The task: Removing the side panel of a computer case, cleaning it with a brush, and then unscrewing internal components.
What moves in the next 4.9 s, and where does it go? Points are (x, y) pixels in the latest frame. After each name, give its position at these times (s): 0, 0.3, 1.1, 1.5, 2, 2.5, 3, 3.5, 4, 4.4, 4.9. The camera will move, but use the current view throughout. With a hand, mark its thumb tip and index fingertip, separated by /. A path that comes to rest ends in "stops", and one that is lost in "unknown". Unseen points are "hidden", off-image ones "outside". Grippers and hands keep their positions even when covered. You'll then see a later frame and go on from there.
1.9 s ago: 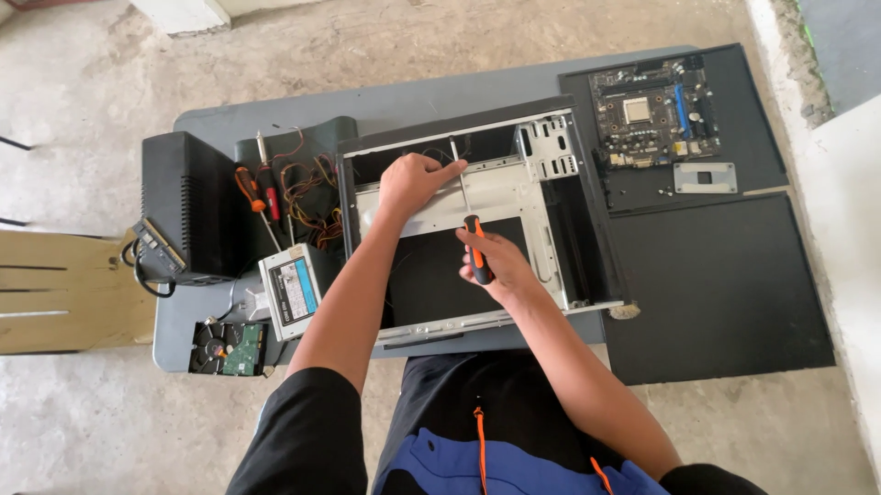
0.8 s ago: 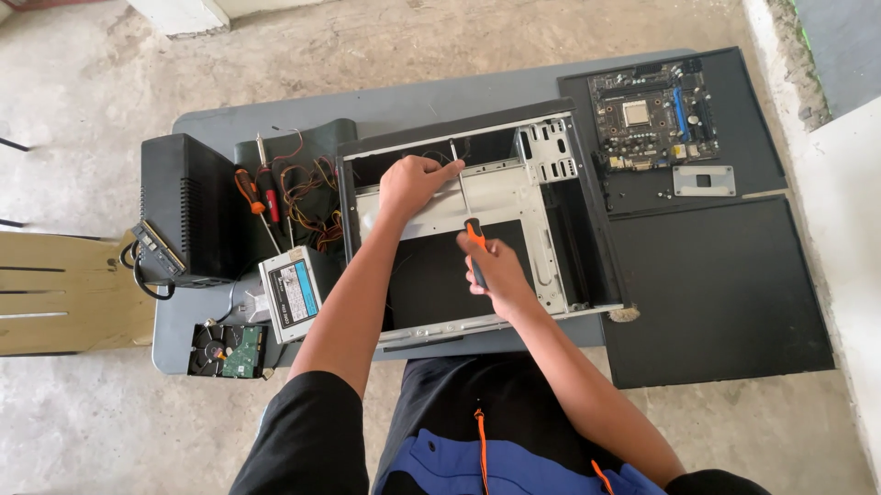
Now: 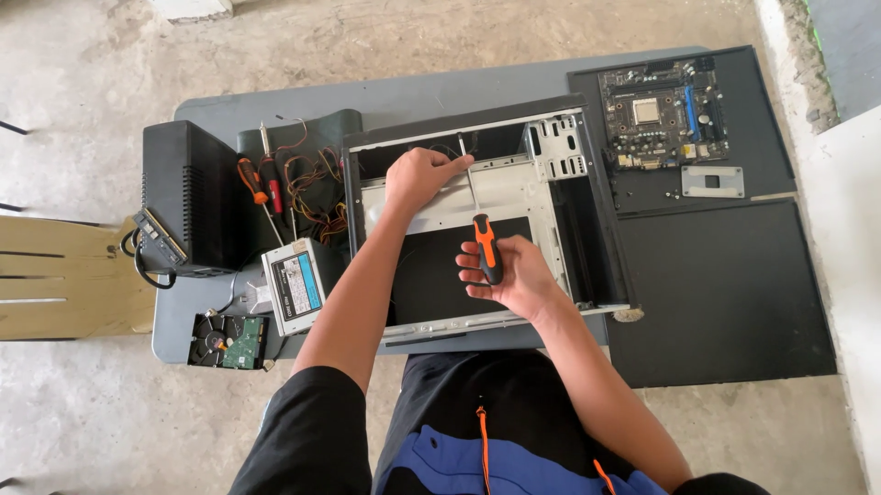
long screwdriver with orange and black handle: (480, 217) (483, 217) (473, 219) (480, 217) (473, 219) (479, 216) (482, 224) (469, 244) (415, 242) (392, 237) (387, 237)
left hand: (469, 162)/(453, 183) (474, 166)/(456, 182) (469, 162)/(456, 180) (471, 165)/(455, 182) (469, 163)/(455, 182) (467, 162)/(454, 182) (451, 156)/(454, 179) (431, 136)/(437, 160) (314, 192)/(303, 167) (361, 195)/(363, 202) (378, 198)/(376, 201)
right hand: (497, 242)/(464, 250) (465, 241)/(483, 246) (481, 239)/(464, 246) (494, 225)/(463, 239) (483, 233)/(467, 245) (481, 223)/(484, 236) (483, 231)/(485, 241) (473, 254)/(474, 253) (413, 253)/(409, 265) (388, 246)/(388, 260) (381, 239)/(382, 254)

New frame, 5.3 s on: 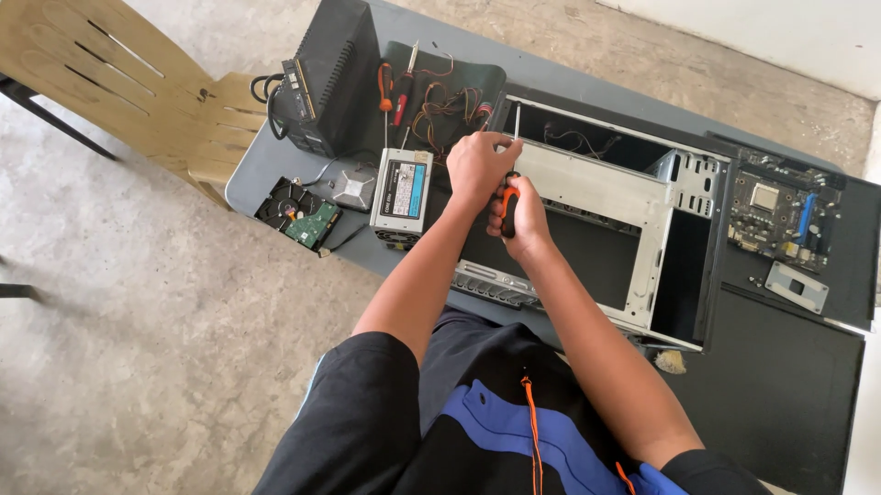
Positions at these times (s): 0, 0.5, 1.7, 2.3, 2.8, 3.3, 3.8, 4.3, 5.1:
right hand: (507, 177)/(499, 191) (520, 184)/(504, 186) (507, 196)/(476, 205) (507, 185)/(478, 206) (502, 180)/(483, 207) (480, 182)/(490, 208) (502, 184)/(503, 208) (493, 199)/(501, 212) (508, 192)/(472, 203)

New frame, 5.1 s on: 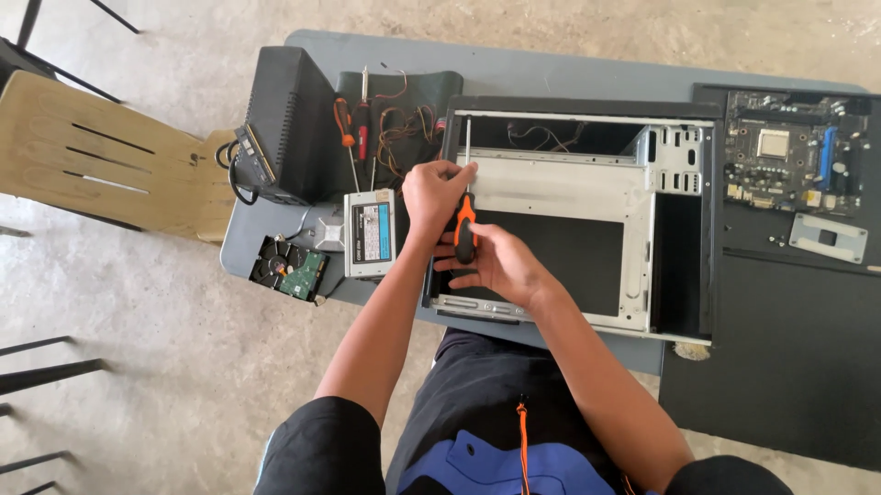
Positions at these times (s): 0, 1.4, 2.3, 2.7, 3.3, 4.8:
right hand: (468, 221)/(438, 236) (457, 215)/(464, 228) (486, 226)/(463, 229) (485, 225)/(463, 227) (481, 222)/(464, 224) (459, 230)/(468, 235)

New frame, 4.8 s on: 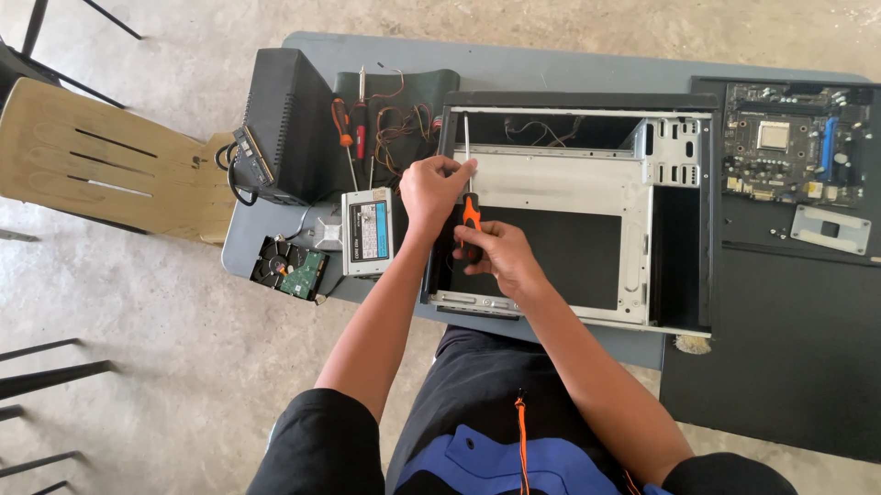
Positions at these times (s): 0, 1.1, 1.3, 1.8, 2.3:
long screwdriver with orange and black handle: (469, 197) (474, 203) (475, 215) (511, 216) (580, 261)
left hand: (474, 165)/(463, 174) (472, 163)/(462, 169) (468, 162)/(461, 171) (438, 146)/(451, 162) (444, 204)/(443, 161)
right hand: (454, 228)/(464, 232) (473, 225)/(460, 236) (475, 240)/(464, 250) (506, 257)/(500, 255) (605, 296)/(602, 294)

